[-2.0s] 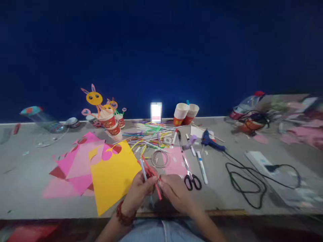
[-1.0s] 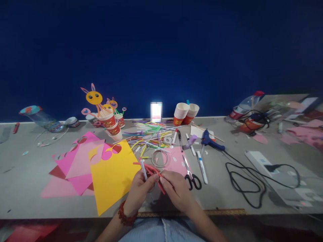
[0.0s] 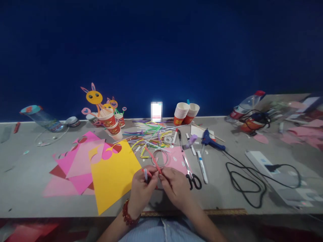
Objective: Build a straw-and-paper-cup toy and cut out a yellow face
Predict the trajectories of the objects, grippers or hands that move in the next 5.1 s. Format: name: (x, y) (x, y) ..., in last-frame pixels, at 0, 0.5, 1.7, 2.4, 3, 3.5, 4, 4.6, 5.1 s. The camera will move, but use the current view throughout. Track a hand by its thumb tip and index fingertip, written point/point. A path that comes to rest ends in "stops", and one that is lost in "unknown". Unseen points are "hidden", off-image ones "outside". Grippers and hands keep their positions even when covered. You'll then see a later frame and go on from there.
bunch of red and pale blue straws: (151, 172) (153, 173) (154, 170) (160, 181) (158, 179) stops
left hand: (157, 172)/(160, 176) (157, 174)/(159, 178) (156, 164)/(161, 163) (163, 172)/(164, 178) (160, 166)/(164, 169) stops
right hand: (161, 174)/(160, 180) (161, 173)/(161, 185) (166, 168)/(164, 182) (161, 164)/(163, 165) (160, 162)/(160, 164) (160, 163)/(159, 165) (162, 160)/(160, 162) (160, 163)/(163, 165) (159, 162)/(160, 168)

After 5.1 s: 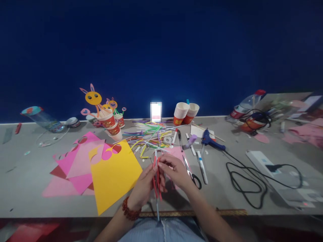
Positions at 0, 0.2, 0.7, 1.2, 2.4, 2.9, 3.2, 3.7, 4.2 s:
left hand: (159, 166)/(163, 170) (160, 167)/(163, 173) (158, 166)/(162, 175) (159, 166)/(166, 177) (160, 165)/(169, 171) (159, 169)/(167, 176) (160, 170)/(169, 176) (159, 170)/(169, 180) (161, 169)/(169, 183)
right hand: (158, 162)/(159, 169) (157, 161)/(160, 169) (156, 162)/(158, 169) (155, 163)/(157, 169) (156, 163)/(158, 169) (157, 165)/(154, 172) (156, 167)/(149, 168) stops

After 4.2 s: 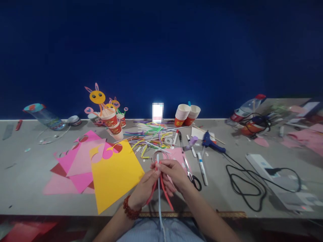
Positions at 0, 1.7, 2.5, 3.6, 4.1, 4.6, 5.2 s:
bunch of red and pale blue straws: (159, 183) (160, 183) (156, 182) (143, 167) (149, 167) (156, 173) (157, 177)
small roll of clear tape: (169, 141) (169, 141) (169, 141) (165, 148) (160, 164) (162, 166) (163, 169)
left hand: (163, 169)/(170, 183) (164, 169)/(165, 176) (160, 165)/(160, 171) (147, 157)/(150, 160) (153, 162)/(158, 161) (157, 173)/(162, 168) (154, 176)/(160, 172)
right hand: (157, 164)/(151, 168) (158, 162)/(152, 164) (163, 150)/(159, 154) (169, 148)/(168, 152) (166, 163)/(164, 167) (166, 167)/(164, 171) (166, 171)/(163, 173)

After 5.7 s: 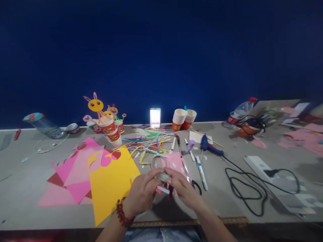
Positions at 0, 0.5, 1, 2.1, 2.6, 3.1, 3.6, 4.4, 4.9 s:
bunch of red and pale blue straws: (159, 190) (153, 187) (145, 178) (148, 176) (150, 179) (152, 183) (158, 193) stops
small roll of clear tape: (163, 178) (161, 178) (158, 174) (160, 172) (159, 173) (162, 179) (166, 182) (163, 184) (164, 182)
left hand: (155, 185)/(162, 183) (151, 186)/(158, 184) (147, 177)/(153, 180) (152, 174)/(156, 164) unknown
right hand: (165, 179)/(161, 181) (165, 175)/(164, 184) (164, 178)/(161, 182) (164, 168)/(166, 176) (163, 176)/(164, 180) (165, 177)/(167, 182) (166, 176)/(170, 185) (166, 181)/(165, 188) (170, 183)/(165, 187)

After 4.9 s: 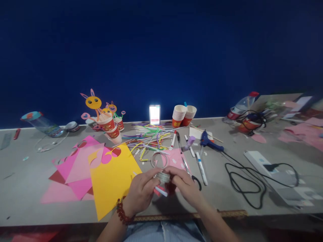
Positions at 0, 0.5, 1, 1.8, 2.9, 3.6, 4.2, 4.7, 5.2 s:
bunch of red and pale blue straws: (158, 191) (147, 177) (147, 175) (147, 172) (145, 185) (150, 183) stops
small roll of clear tape: (164, 178) (158, 174) (162, 176) (163, 174) (174, 172) (167, 168) (168, 169) (166, 168) (166, 167)
left hand: (152, 184)/(160, 183) (148, 176)/(155, 176) unknown
right hand: (170, 179)/(165, 182) (163, 182)/(162, 180) (160, 183)/(164, 181) (157, 179)/(166, 180) (167, 175)/(168, 178) (156, 171)/(160, 174) (156, 172)/(161, 174) (154, 172)/(159, 174) (153, 171)/(157, 173)

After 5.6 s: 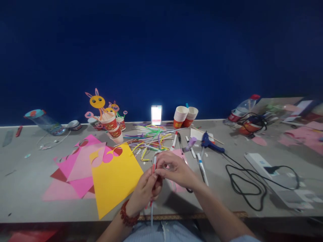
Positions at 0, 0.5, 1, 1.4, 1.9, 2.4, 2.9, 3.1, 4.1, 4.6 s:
left hand: (158, 172)/(159, 178) (156, 170)/(157, 178) (157, 170)/(158, 179) (156, 169)/(157, 177) (156, 170)/(157, 179) (157, 171)/(157, 180) (156, 173)/(156, 182) (153, 170)/(157, 181) (152, 171)/(160, 188) (153, 173)/(161, 190)
right hand: (155, 171)/(159, 173) (155, 169)/(160, 173) (154, 168)/(159, 171) (154, 168)/(160, 171) (154, 170)/(159, 172) (154, 168)/(158, 170) (152, 170)/(155, 165) (154, 169)/(156, 166) (156, 178)/(150, 173) (156, 181)/(153, 176)

